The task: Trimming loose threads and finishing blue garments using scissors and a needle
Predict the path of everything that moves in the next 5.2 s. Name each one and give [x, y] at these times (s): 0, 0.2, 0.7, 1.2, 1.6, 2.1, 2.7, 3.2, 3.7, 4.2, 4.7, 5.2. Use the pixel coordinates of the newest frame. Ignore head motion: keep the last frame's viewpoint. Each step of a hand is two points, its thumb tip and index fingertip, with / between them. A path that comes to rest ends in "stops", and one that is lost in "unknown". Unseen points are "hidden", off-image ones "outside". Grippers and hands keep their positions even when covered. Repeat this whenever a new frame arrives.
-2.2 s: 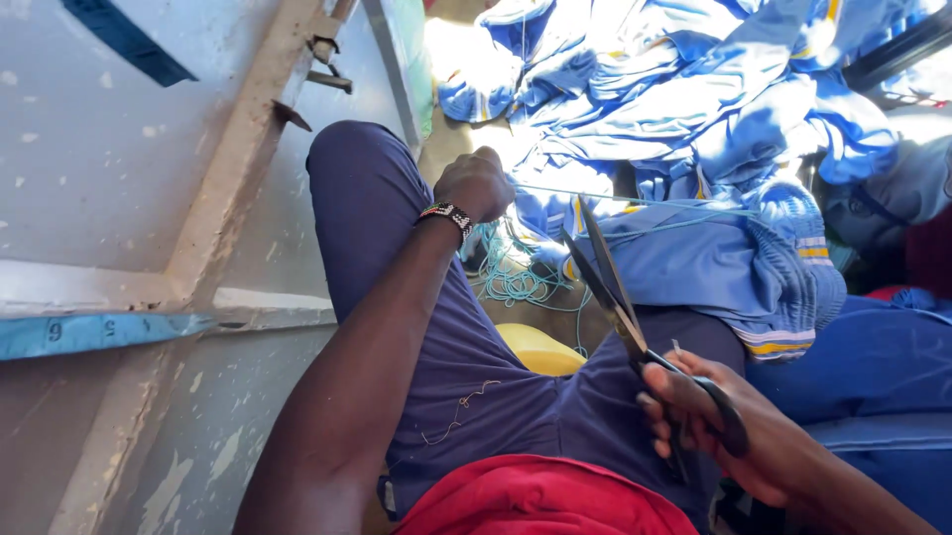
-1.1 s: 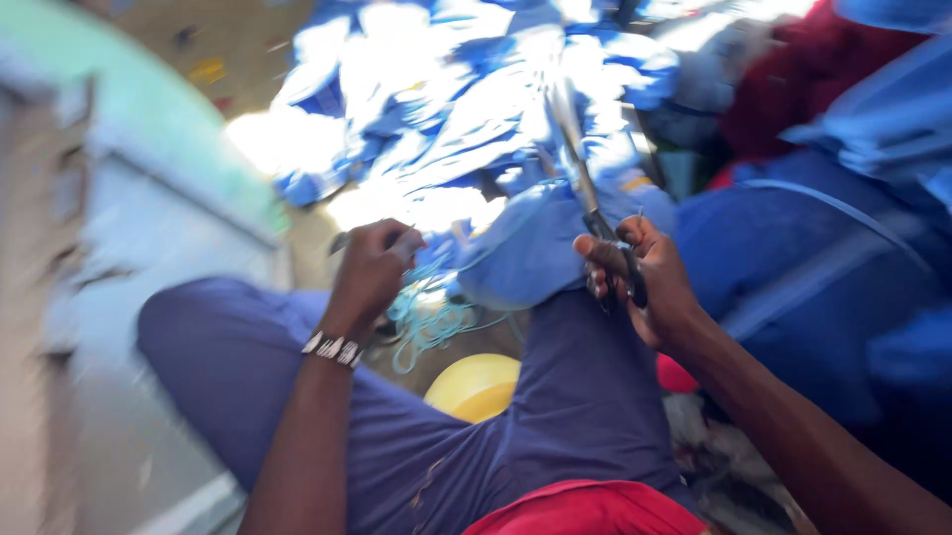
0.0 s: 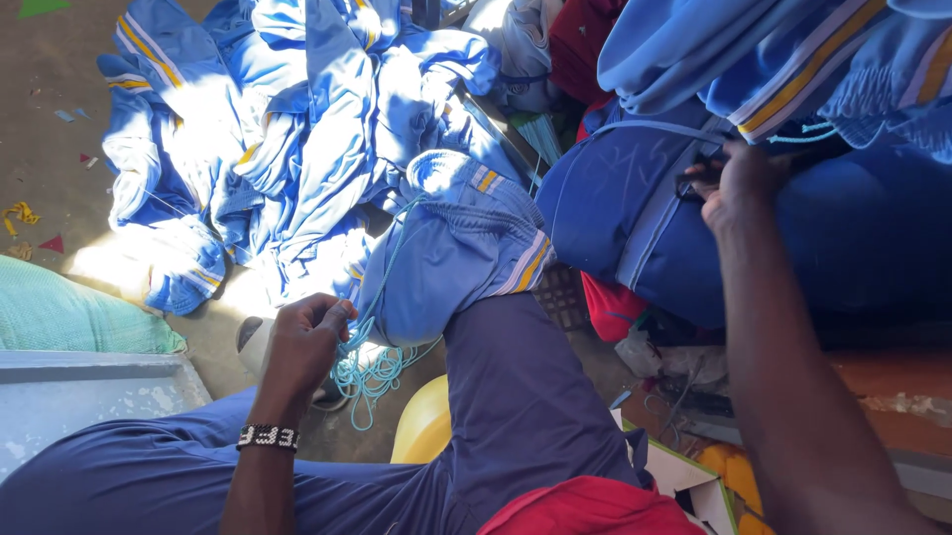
black-handled scissors: [710, 168] [698, 159] [681, 165] stops
light blue striped track pants: [454, 245] [454, 245] [421, 240] outside hidden hidden hidden hidden hidden hidden hidden hidden
light blue drawstring cord: [372, 369] [368, 371] [357, 375] [399, 331] [385, 347] [357, 381] [340, 372] [325, 368] [395, 342] stops
long metal threading needle: hidden hidden hidden hidden hidden hidden hidden hidden [316, 255] [349, 269] [349, 273] [336, 260]
left hand: [346, 304]/[357, 319] [345, 303]/[356, 319] [312, 316]/[319, 332] [331, 294]/[332, 306] [335, 261]/[344, 273] [281, 261]/[289, 245] [39, 355]/[42, 335] [181, 291]/[179, 282] [307, 267]/[308, 259] [335, 260]/[350, 259] [350, 260]/[349, 263] [359, 260]/[351, 272]
right hand: [736, 143]/[746, 148] [723, 149]/[720, 162] [435, 222]/[457, 189] outside outside [353, 281]/[383, 234] [504, 99]/[508, 107] [418, 148]/[415, 168] [332, 263]/[327, 260] [338, 229]/[344, 239] [332, 236]/[331, 236] [325, 241]/[330, 243]

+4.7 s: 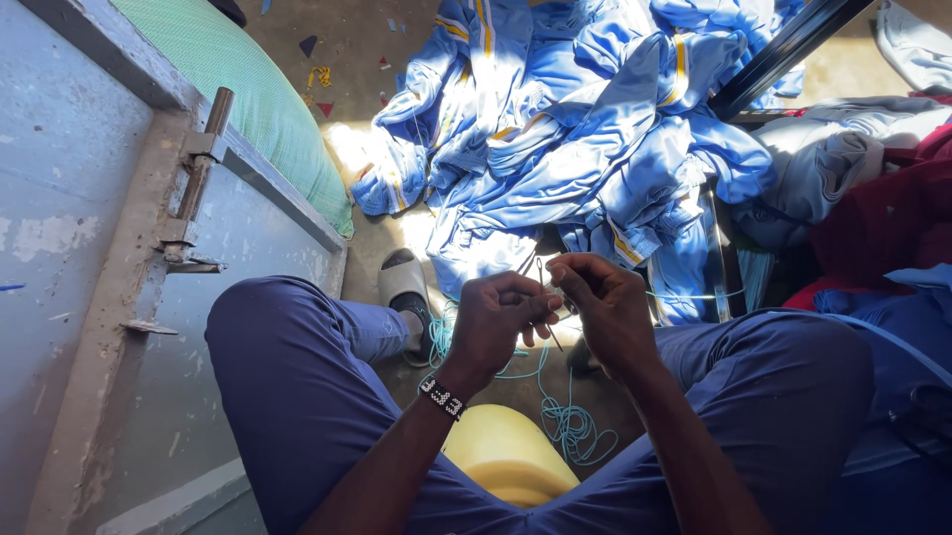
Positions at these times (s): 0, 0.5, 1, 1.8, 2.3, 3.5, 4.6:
light blue striped track pants: [388, 172] [388, 172] [388, 172] [388, 172] [388, 172] [390, 168] [404, 319]
light blue drawstring cord: [547, 389] [543, 390] [539, 392] [539, 392] [530, 387] [468, 290] [539, 475]
long metal threading needle: [546, 305] [542, 287] [537, 292] [537, 290] [547, 258] hidden [430, 235]
left hand: [558, 297]/[550, 296] [561, 300]/[544, 303] [555, 302]/[536, 310] [549, 304]/[529, 315] [536, 305]/[537, 279] [405, 216]/[407, 204] [351, 392]/[368, 341]
right hand: [557, 268]/[552, 264] [549, 269]/[548, 270] [542, 275]/[543, 274] [545, 280]/[546, 280] [554, 266]/[548, 270] [628, 224]/[636, 269] [449, 306]/[483, 277]

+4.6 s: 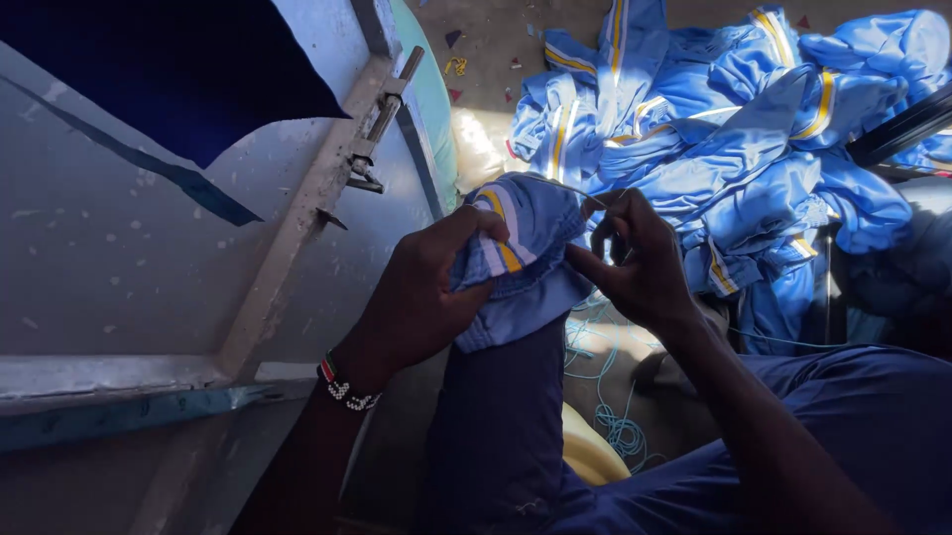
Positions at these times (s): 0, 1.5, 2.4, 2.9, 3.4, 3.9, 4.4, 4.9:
light blue striped track pants: [521, 253] [705, 184] [640, 298] [640, 291] [677, 311] [720, 304] [727, 300] [732, 300]
light blue drawstring cord: [610, 409] [645, 432] [656, 431] [688, 413] [891, 321] [921, 311] [936, 317] [819, 418]
long metal threading needle: [562, 186] hidden [723, 309] [758, 286] [799, 261] [840, 282] [836, 298] [789, 287]
left hand: [480, 287]/[508, 245] [587, 174]/[635, 127] [561, 343]/[577, 333] [670, 359]/[668, 346] [705, 369]/[709, 359] [762, 311]/[776, 329] [780, 314]/[779, 323] [781, 311]/[773, 323]
right hand: [561, 251]/[599, 230] outside [755, 393]/[764, 356] [798, 378]/[861, 378] [774, 317]/[819, 331] [814, 315]/[860, 331] [790, 339]/[852, 337] [838, 322]/[875, 334]

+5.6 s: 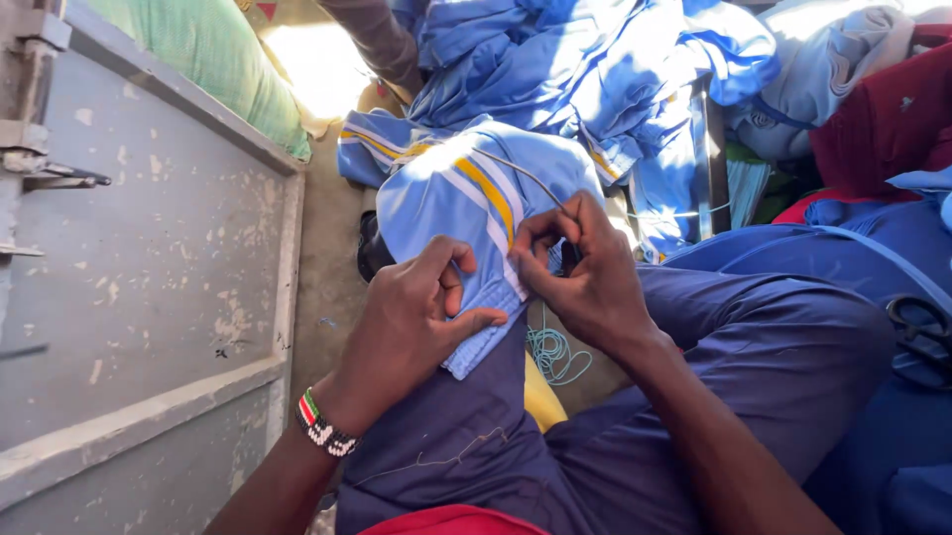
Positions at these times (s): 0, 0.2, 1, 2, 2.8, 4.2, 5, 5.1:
light blue striped track pants: [473, 215] [447, 221] [425, 226] [358, 211] [378, 214] [409, 214] [398, 211] [385, 214]
light blue drawstring cord: [553, 354] [534, 361] [338, 306] [462, 378] [494, 365] [515, 364] [503, 371] [499, 374]
long metal threading needle: [524, 175] hidden hidden hidden hidden [633, 121] [662, 158] [666, 163]
left hand: [504, 322]/[465, 274] [477, 335]/[435, 291] [506, 381]/[482, 300] [410, 259]/[360, 216] [403, 257]/[368, 212] [401, 252]/[386, 202] [396, 255]/[371, 207] [391, 273]/[339, 224]
right hand: [511, 257]/[569, 245] [554, 231]/[589, 232] [546, 217]/[592, 209] [399, 211]/[447, 177] [535, 165]/[582, 160] [562, 194]/[631, 181] [482, 218]/[539, 205] [438, 251]/[500, 228]

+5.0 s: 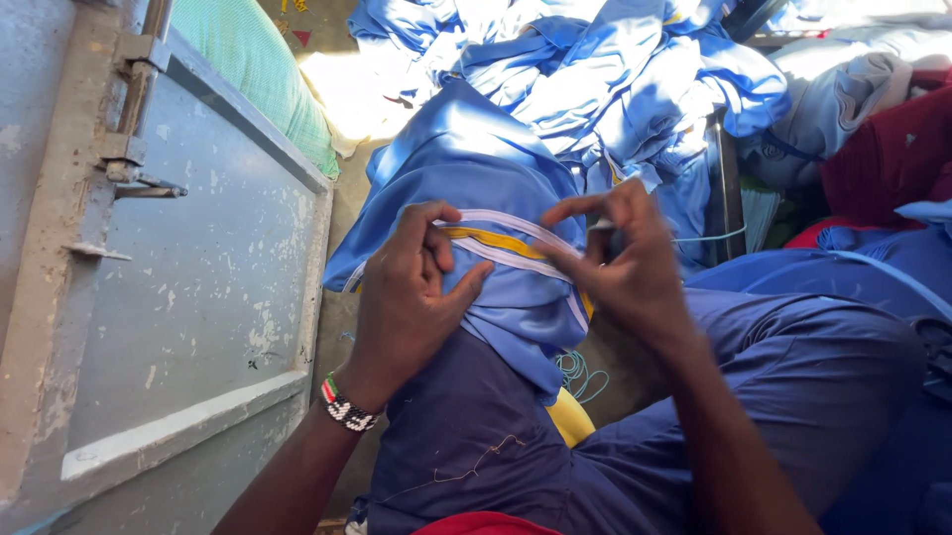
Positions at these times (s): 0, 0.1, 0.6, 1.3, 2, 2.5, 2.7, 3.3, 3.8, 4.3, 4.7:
light blue striped track pants: [479, 223] [467, 225] [491, 224] [469, 223] [435, 226] [481, 230] [474, 235] [487, 241] [482, 239] [484, 247] [476, 246]
light blue drawstring cord: [577, 374] [573, 377] [400, 314] [392, 318] [394, 311] [571, 371] [585, 373] [584, 371] [587, 376] [587, 382] [585, 386]
long metal threading needle: [725, 180] [729, 184] [749, 206] [719, 166] [687, 124] [688, 142] [656, 156] [587, 181] [529, 202] [536, 203] [541, 204]
left hand: [473, 264]/[454, 219] [470, 280]/[424, 234] [344, 162]/[359, 175] [353, 203]/[341, 202] [268, 237]/[238, 225] [376, 206]/[387, 198] [316, 214]/[322, 205] [492, 208]/[468, 170] [465, 203]/[442, 170] [447, 202]/[423, 172] [440, 202]/[416, 171]
right hand: [555, 231]/[615, 220] [512, 262]/[575, 240] [674, 205]/[743, 203] [546, 200]/[607, 185] [609, 216]/[691, 203] [637, 209]/[697, 210] [601, 228]/[662, 219] [611, 207]/[670, 211] [529, 253]/[575, 257] [622, 221]/[658, 229] [538, 270]/[586, 268]

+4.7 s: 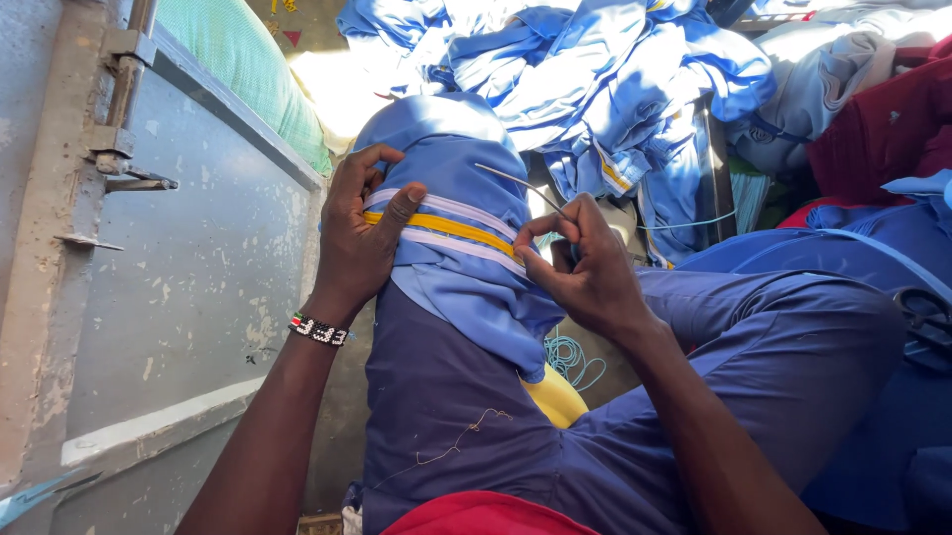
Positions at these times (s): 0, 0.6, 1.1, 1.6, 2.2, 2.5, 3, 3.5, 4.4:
light blue striped track pants: [458, 226] [455, 225] [456, 228] [443, 222] [428, 218] [432, 227] stops
light blue drawstring cord: [570, 360] [570, 362] [566, 366] [556, 370] [535, 380] [540, 376] [534, 380] [526, 383] [548, 355]
long metal threading needle: [521, 183] [509, 208] [484, 191] [457, 172] [404, 190] [418, 182] [441, 168] [510, 157] [623, 139]
left hand: [421, 182]/[397, 154] [419, 184]/[397, 155] [415, 181]/[394, 154] [420, 184]/[397, 157] [416, 187]/[392, 158] [404, 187]/[381, 161] [411, 186]/[388, 161] [407, 179]/[386, 158] [391, 267]/[394, 267]
right hand: [521, 248]/[567, 244] [517, 264]/[569, 255] [593, 213]/[632, 216] [488, 236]/[529, 240] [428, 237]/[472, 229] [542, 196]/[570, 192] [458, 226]/[494, 231] [482, 251]/[549, 242] [587, 207]/[649, 214]

